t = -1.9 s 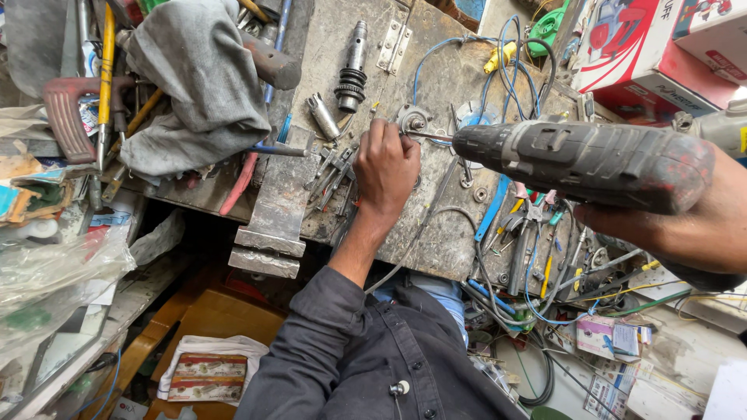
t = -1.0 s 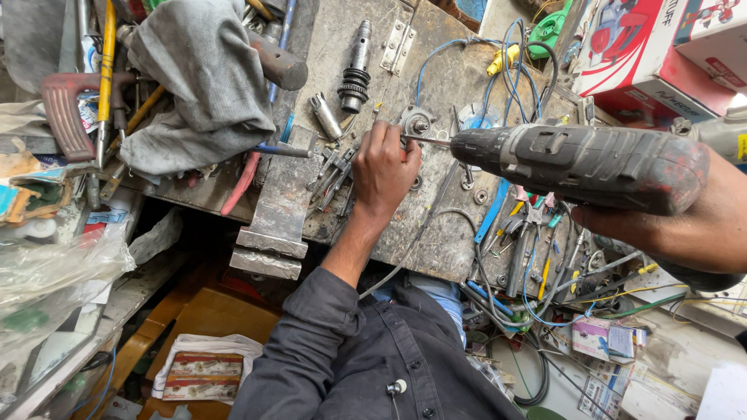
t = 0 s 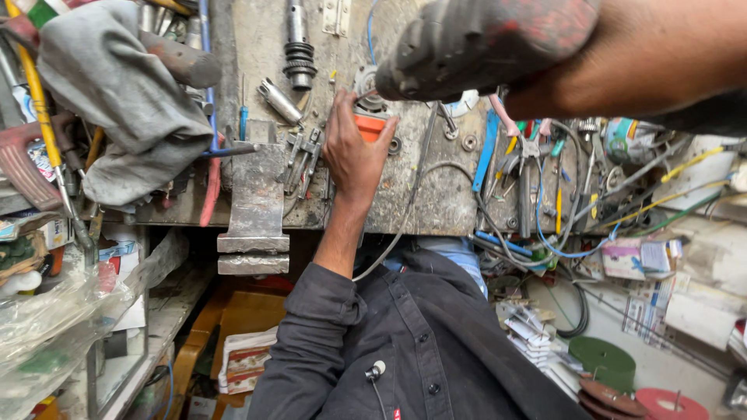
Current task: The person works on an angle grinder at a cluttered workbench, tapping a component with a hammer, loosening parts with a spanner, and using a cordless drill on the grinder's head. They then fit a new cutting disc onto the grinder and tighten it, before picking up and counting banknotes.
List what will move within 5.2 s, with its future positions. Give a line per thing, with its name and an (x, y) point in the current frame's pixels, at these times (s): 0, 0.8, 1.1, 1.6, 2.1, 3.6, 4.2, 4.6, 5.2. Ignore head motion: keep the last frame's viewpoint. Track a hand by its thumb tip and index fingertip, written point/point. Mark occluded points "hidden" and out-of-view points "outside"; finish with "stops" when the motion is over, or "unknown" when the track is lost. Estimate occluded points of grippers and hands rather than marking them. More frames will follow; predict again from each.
gray cordless drill: (484, 47) (464, 53) (557, 94) (559, 122) (539, 86) (563, 48) (542, 4) (541, 1) (526, 7)
left hand: (395, 119)/(353, 95) (394, 116)/(350, 90) (393, 115)/(344, 83) (397, 107)/(344, 66) (396, 110)/(348, 70) (399, 82)/(366, 59) (399, 89)/(367, 62) stops
right hand: (493, 114)/(433, 71) (513, 124)/(471, 79) (555, 161)/(530, 106) (564, 180)/(546, 134) (581, 131)/(524, 63) (573, 110)/(524, 13) (567, 67)/outside (567, 68)/(521, 18) (568, 68)/(532, 8)

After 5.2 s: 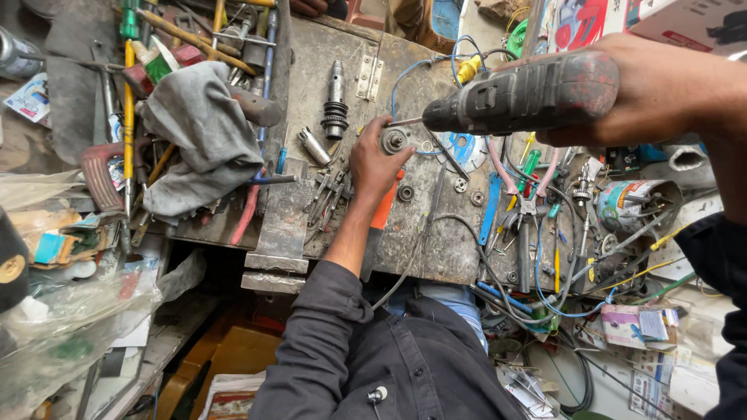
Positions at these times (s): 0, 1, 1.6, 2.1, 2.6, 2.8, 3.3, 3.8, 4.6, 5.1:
gray cordless drill: (522, 96) (477, 93) (511, 142) (496, 137) (482, 154) (457, 139) (483, 152) (594, 208) (577, 226) (552, 221)
orange angle grinder: (383, 198) (385, 201) (385, 198) (386, 194) (387, 191) (388, 192) (388, 191) (383, 202) (365, 206) (367, 203)
left hand: (413, 148)/(390, 120) (411, 148)/(380, 124) (398, 149)/(375, 132) (392, 147)/(375, 132) (417, 170)/(371, 136) (411, 177)/(376, 136) (413, 170)/(372, 136) (391, 140)/(394, 135) (385, 134)/(374, 143) (375, 140)/(371, 135)
right hand: (556, 143)/(527, 97) (507, 132)/(463, 79) (534, 180)/(491, 115) (524, 178)/(472, 107) (535, 172)/(453, 116) (497, 158)/(418, 108) (529, 178)/(459, 114) (570, 241)/(594, 187) (551, 242)/(599, 221) (524, 253)/(577, 215)

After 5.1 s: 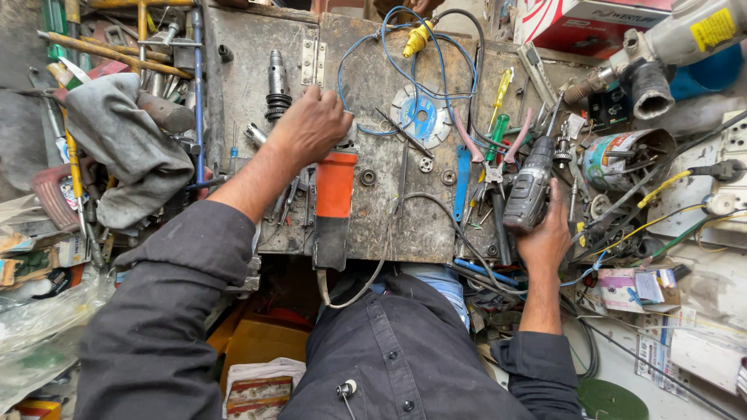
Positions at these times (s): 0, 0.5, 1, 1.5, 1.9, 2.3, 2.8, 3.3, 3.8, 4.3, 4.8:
orange angle grinder: (335, 190) (336, 189) (337, 193) (341, 204) (340, 182) (347, 175) stops
round metal inner flange: (448, 177) (448, 177) (448, 177) (448, 177) (444, 173) (376, 146) (345, 121) stops
left hand: (332, 126)/(328, 120) (349, 126)/(329, 127) (344, 127)/(344, 130) (376, 114)/(341, 109) (369, 162)/(323, 141) (375, 171)/(329, 139) stops
right hand: (509, 223)/(557, 178) (507, 221)/(557, 177) (518, 228)/(560, 178) (450, 188)/(453, 167) (439, 180)/(442, 160) (385, 156)/(385, 132) (354, 132)/(345, 108) (354, 138)/(332, 106) (369, 130)/(380, 118) (386, 129)/(387, 116) (382, 113)/(382, 110)

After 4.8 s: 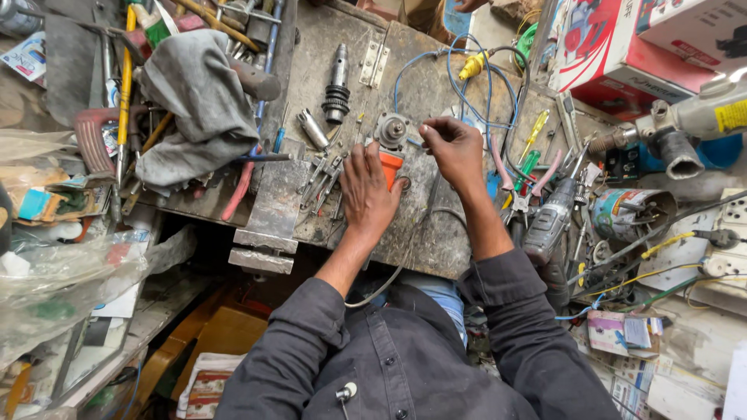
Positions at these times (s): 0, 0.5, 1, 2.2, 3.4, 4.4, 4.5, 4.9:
blue and silver cutting disc: (467, 127) (467, 127) (467, 127) (467, 127) (467, 127) (460, 139) (462, 142) (473, 144)
looped blue wire: (469, 87) (469, 87) (469, 87) (469, 87) (469, 87) (469, 87) (480, 84) (512, 81)
left hand: (404, 181)/(374, 142) (407, 181)/(376, 140) (408, 181)/(378, 141) (408, 182)/(377, 141) (401, 181)/(393, 134) (400, 177)/(365, 126) stops
right hand: (424, 126)/(423, 124) (408, 122)/(404, 113) (394, 133)/(401, 112) (399, 140)/(408, 123) (421, 140)/(425, 133) (447, 161)/(470, 90) (452, 160)/(474, 98) (486, 132)/(497, 124)

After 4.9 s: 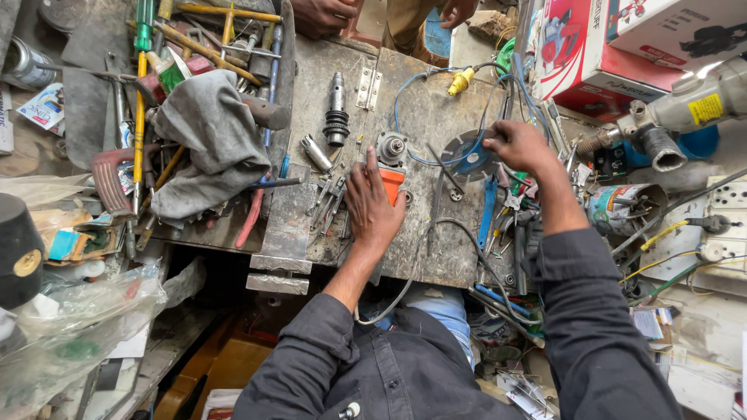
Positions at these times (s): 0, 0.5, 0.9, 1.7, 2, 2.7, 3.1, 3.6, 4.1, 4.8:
orange angle grinder: (386, 191) (383, 195) (377, 210) (377, 210) (377, 210) (376, 208) (376, 203) (381, 200) stops
blue and silver cutting disc: (469, 155) (489, 206) (407, 151) (395, 145) stops
round lock nut with holes: (456, 194) (456, 194) (456, 194) (456, 194) (456, 194) (456, 194) (455, 196) (402, 145) stops
looped blue wire: (502, 93) (482, 111) stops
left hand: (402, 193)/(366, 147) (400, 190)/(366, 152) (373, 151)/(373, 142) (360, 151)/(359, 140) (360, 153)/(357, 142) (373, 190)/(350, 168) (392, 196)/(358, 173) (397, 193)/(361, 166) stops
right hand: (481, 143)/(491, 135) (501, 182)/(505, 174) (432, 142)/(423, 138) (414, 139)/(406, 137) (413, 140)/(406, 138) (398, 212)/(407, 188) (449, 200)/(458, 185) (402, 163)/(399, 135) (398, 154)/(402, 137) (420, 160)/(412, 150)

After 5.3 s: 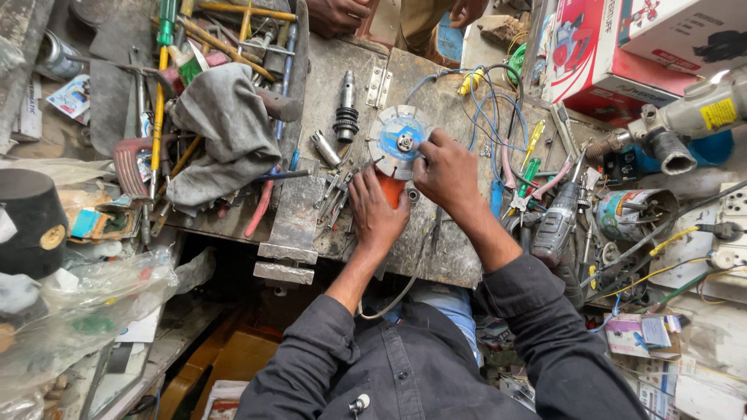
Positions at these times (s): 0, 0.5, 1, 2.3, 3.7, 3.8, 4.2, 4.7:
orange angle grinder: (389, 196) (393, 194) (396, 210) (398, 218) (399, 212) (398, 212) (393, 201) (386, 188)
blue and silver cutting disc: (403, 142) (410, 143) (423, 152) (417, 154) (423, 154) (423, 150) (412, 145) (398, 125)
round lock nut with holes: (405, 142) hidden hidden hidden hidden (428, 151) (415, 146) (396, 124)
left hand: (404, 194)/(370, 166) (408, 191)/(379, 162) (434, 176)/(399, 134) (427, 187)/(398, 148) (428, 183)/(394, 140) (428, 184)/(393, 138) (417, 188)/(375, 147) (398, 221)/(376, 167)
right hand: (423, 157)/(422, 150) (409, 147)/(418, 136) (428, 140)/(443, 150) (400, 171)/(402, 135) (419, 117)/(431, 123) (433, 145)/(448, 187) (430, 192)/(423, 208) (463, 247)/(454, 257)

